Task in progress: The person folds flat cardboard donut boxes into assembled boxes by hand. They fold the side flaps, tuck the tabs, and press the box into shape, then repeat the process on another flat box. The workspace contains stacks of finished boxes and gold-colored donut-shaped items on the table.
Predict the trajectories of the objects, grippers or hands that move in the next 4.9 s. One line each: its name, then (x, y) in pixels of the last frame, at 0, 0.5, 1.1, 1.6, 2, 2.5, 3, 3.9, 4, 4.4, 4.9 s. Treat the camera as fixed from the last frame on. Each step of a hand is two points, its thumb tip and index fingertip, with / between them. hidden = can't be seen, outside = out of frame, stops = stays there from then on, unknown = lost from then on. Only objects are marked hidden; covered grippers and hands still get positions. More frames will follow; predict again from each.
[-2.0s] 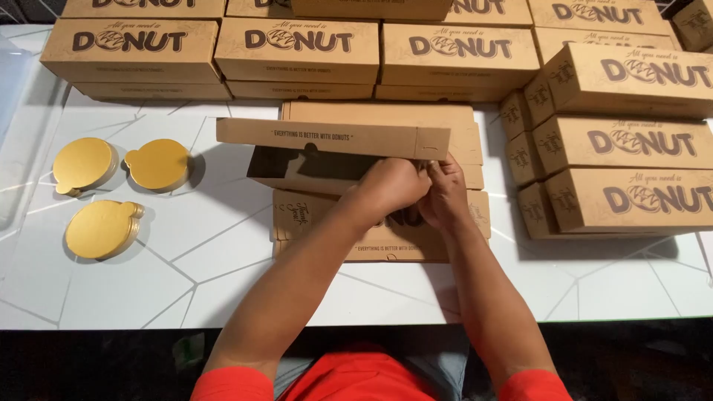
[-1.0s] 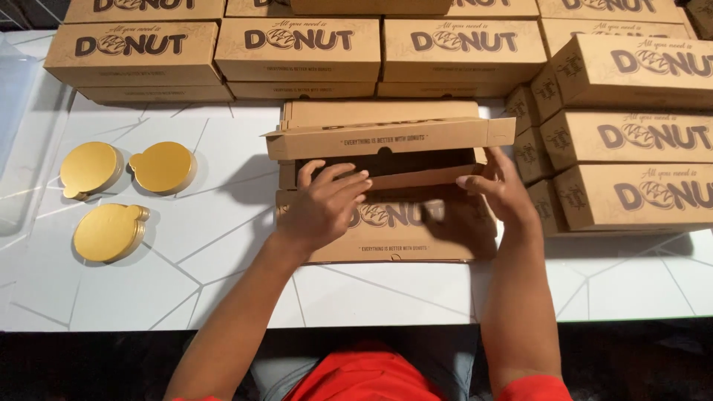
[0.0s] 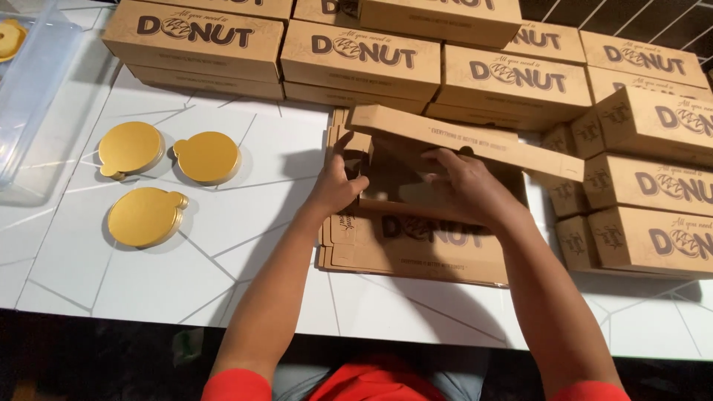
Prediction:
brown cardboard donut box: (446, 173) (451, 181) (454, 180) (455, 185) (454, 188) (452, 185) (452, 183) (449, 197) stops
left hand: (362, 185)/(349, 134) (366, 185)/(367, 154) (359, 175)/(355, 185) (362, 179)/(359, 160) (364, 173)/(354, 161) (362, 170)/(350, 161) (357, 166)/(346, 160) (358, 184)/(351, 182) (356, 185)/(350, 181) (361, 192)/(355, 175) (375, 180)/(358, 177)
right hand: (435, 184)/(426, 156) (393, 159)/(397, 162) (376, 167)/(376, 172) (371, 169)/(371, 174) (365, 170)/(369, 172) (345, 171)/(374, 166) (373, 184)/(388, 174) (389, 192)/(406, 210) (389, 199)/(412, 220) (388, 227)/(391, 219) (376, 221)/(380, 221)

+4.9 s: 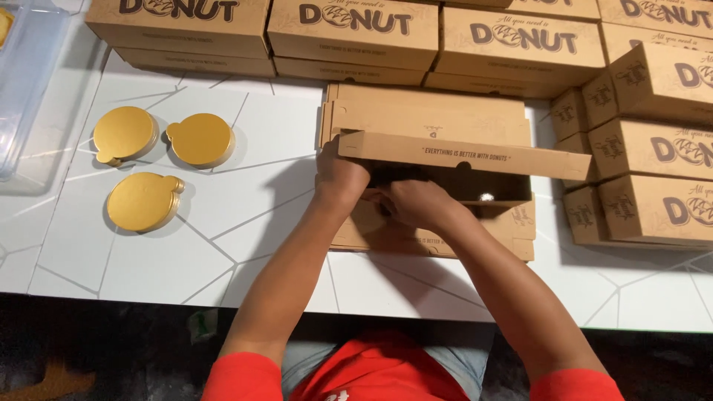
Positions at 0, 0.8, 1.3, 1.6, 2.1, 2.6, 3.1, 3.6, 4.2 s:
left hand: (373, 157)/(356, 155) (353, 201)/(343, 202) (353, 192)/(342, 197) (357, 192)/(348, 195) (358, 190)/(351, 196) (358, 196)/(346, 208) (362, 192)/(350, 203) (348, 197)/(349, 193) (347, 200)/(336, 206)
right hand: (375, 201)/(380, 201) (380, 189)/(384, 181) (462, 198)/(463, 186) (409, 190)/(413, 199) (478, 205)/(466, 187) (417, 195)/(423, 201) (439, 201)/(450, 196) (525, 215)/(525, 208) (522, 206)/(526, 189)

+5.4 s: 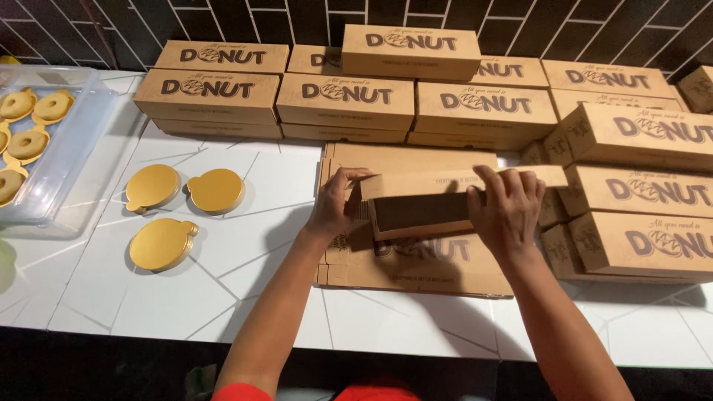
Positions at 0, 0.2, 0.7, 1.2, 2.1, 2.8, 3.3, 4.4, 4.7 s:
brown cardboard donut box: (446, 206) (443, 203) (437, 204) (429, 203) (423, 194) (448, 206) stops
left hand: (370, 182)/(371, 177) (370, 191)/(362, 185) (370, 222)/(373, 181) (376, 221)/(358, 173) (365, 202)/(367, 199) (390, 227)/(394, 221) (387, 218)/(387, 213) (388, 217)/(386, 217) (385, 215)/(382, 215)
right hand: (470, 184)/(477, 170) (435, 176)/(428, 168) (437, 186)/(411, 173) (385, 190)/(369, 177) (400, 192)/(395, 174) (423, 208)/(427, 222) (416, 219)/(422, 220) (402, 216)/(403, 232) (410, 223)/(404, 231)

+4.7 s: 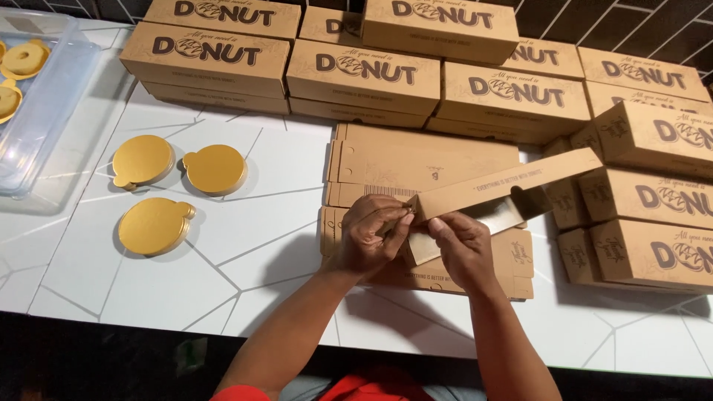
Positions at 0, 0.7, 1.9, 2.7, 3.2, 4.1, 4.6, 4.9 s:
brown cardboard donut box: (485, 206) (483, 201) (485, 217) (511, 235) (502, 241) (437, 220) (399, 219) (376, 222)
left hand: (411, 213)/(408, 213) (413, 218)/(413, 208) (431, 197)/(433, 196) (455, 199)/(451, 178) (435, 199)/(423, 179) (344, 192)/(366, 162) (297, 184)/(321, 153) (400, 200)/(425, 183)
right hand: (433, 219)/(426, 228) (429, 216)/(439, 225) (469, 241)/(474, 239) (480, 226)/(479, 199) (445, 223)/(435, 201) (466, 199)/(450, 173) (507, 204)/(497, 195) (486, 200)/(478, 193)

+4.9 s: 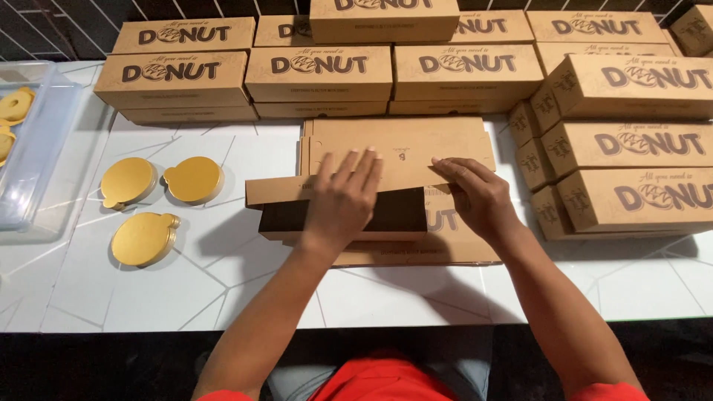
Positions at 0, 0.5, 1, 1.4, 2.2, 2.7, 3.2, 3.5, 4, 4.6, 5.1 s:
brown cardboard donut box: (340, 206) (346, 202) (344, 204) (343, 201) (342, 197) (344, 186) (343, 193) (342, 191) (339, 192) (335, 198) (336, 199)
left hand: (361, 183)/(381, 162) (388, 175)/(405, 154) (437, 182)/(456, 184) (443, 187)/(443, 187) (441, 200)/(434, 197) (431, 198)/(432, 197) (434, 197)/(426, 201) (436, 198)/(427, 201) (418, 195)/(417, 203) (425, 208)/(411, 227) (425, 217)/(413, 226)
right hand: (440, 170)/(431, 164) (443, 203)/(447, 202) (460, 192)/(439, 191) (455, 179)/(438, 183) (444, 194)/(442, 176) (441, 192)/(440, 188) (440, 193)/(440, 192) (441, 192)/(438, 191) (437, 193)/(439, 186) (436, 206)/(438, 195) (443, 213)/(440, 194)

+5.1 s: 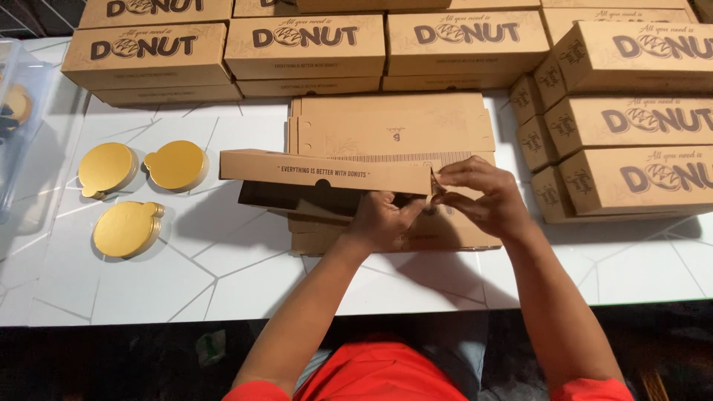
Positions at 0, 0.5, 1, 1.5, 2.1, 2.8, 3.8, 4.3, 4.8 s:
brown cardboard donut box: (325, 185) (331, 176) (333, 175) (338, 170) (358, 167) (388, 162) (386, 175) (383, 175) (379, 177)
left hand: (420, 203)/(407, 212) (427, 182)/(416, 204) (412, 194)/(400, 211) (401, 203)/(398, 211) (388, 200)/(398, 198) (283, 170)/(307, 120) (354, 217)/(343, 160) (353, 210)/(351, 151) (345, 211)/(339, 149)
right hand: (438, 199)/(435, 179) (429, 185)/(412, 173) (423, 199)/(421, 178) (425, 195)/(424, 173) (442, 177)/(445, 152) (476, 166)/(467, 123) (433, 206)/(428, 167) (417, 207)/(415, 153) (411, 206)/(408, 151)

